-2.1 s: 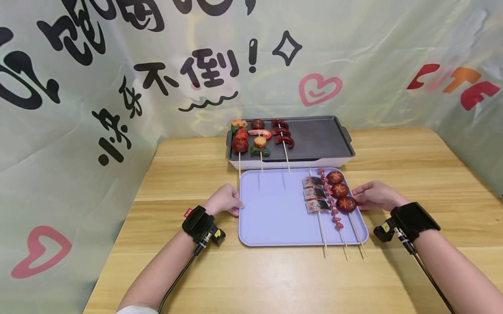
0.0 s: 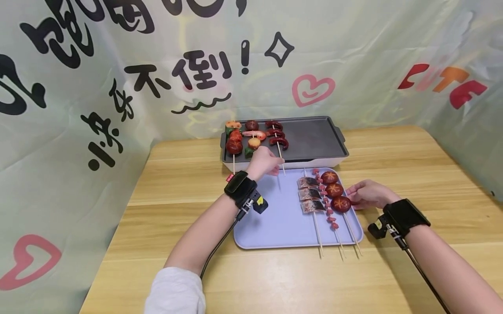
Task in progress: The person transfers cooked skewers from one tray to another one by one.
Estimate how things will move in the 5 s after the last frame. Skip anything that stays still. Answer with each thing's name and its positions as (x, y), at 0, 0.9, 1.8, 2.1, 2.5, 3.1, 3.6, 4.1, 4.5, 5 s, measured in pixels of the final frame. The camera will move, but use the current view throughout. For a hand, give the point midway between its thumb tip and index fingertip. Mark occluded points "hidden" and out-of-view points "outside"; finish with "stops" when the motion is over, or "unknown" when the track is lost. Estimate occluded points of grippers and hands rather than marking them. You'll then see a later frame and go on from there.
red sausage skewer: (276, 133) (277, 134) (280, 135) (282, 140) (285, 148) (290, 168) (288, 182) (286, 185) stops
left hand: (286, 162) (291, 166) (293, 172) (295, 180) (299, 197) (304, 225) (303, 242) stops

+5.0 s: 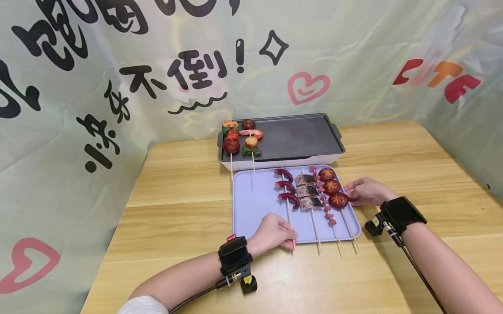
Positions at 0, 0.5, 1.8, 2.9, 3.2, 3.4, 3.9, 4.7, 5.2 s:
left hand: (302, 238) (301, 243) (294, 228) (256, 166) (258, 166) (259, 165) (261, 165) (261, 164) (268, 167)

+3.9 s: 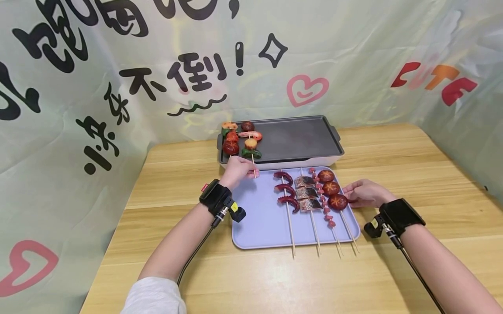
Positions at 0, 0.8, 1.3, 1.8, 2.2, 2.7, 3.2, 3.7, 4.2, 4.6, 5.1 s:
shrimp, mushroom and green pepper skewer: (251, 143) (251, 143) (258, 143) (260, 152) (265, 162) (267, 173) (266, 187) (265, 196) (266, 202) stops
left hand: (260, 166) (260, 166) (267, 168) (270, 182) (275, 195) (278, 211) (279, 226) (278, 237) (279, 243) (278, 239) (276, 238)

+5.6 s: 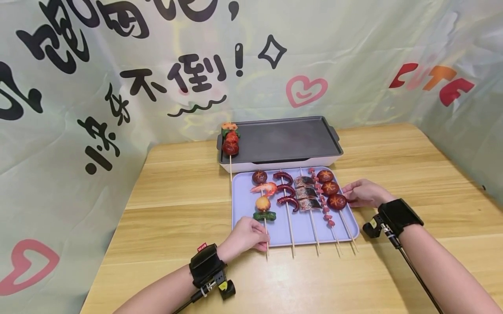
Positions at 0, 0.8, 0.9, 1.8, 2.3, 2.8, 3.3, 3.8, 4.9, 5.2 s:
mixed vegetable skewer with tomato and mushroom: (231, 139) (231, 139) (231, 139) (231, 139) (231, 139) (231, 139) (232, 139) (231, 139) (235, 142) (236, 148)
left hand: (274, 240) (272, 244) (272, 243) (250, 186) (231, 172) (235, 170) (237, 169) (237, 169) (240, 176) (242, 185)

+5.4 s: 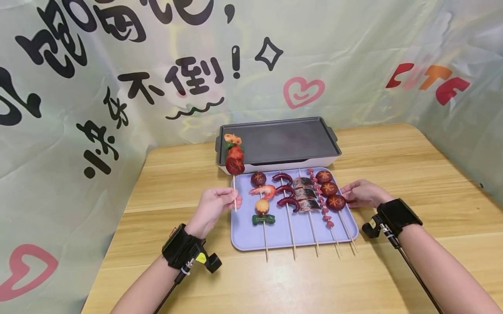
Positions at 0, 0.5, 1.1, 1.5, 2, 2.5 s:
mixed vegetable skewer with tomato and mushroom: (235, 154) (239, 172) (244, 188) (245, 195) (242, 194) (241, 196)
left hand: (243, 195) (247, 218) (252, 238) (253, 243) (251, 238) (249, 240)

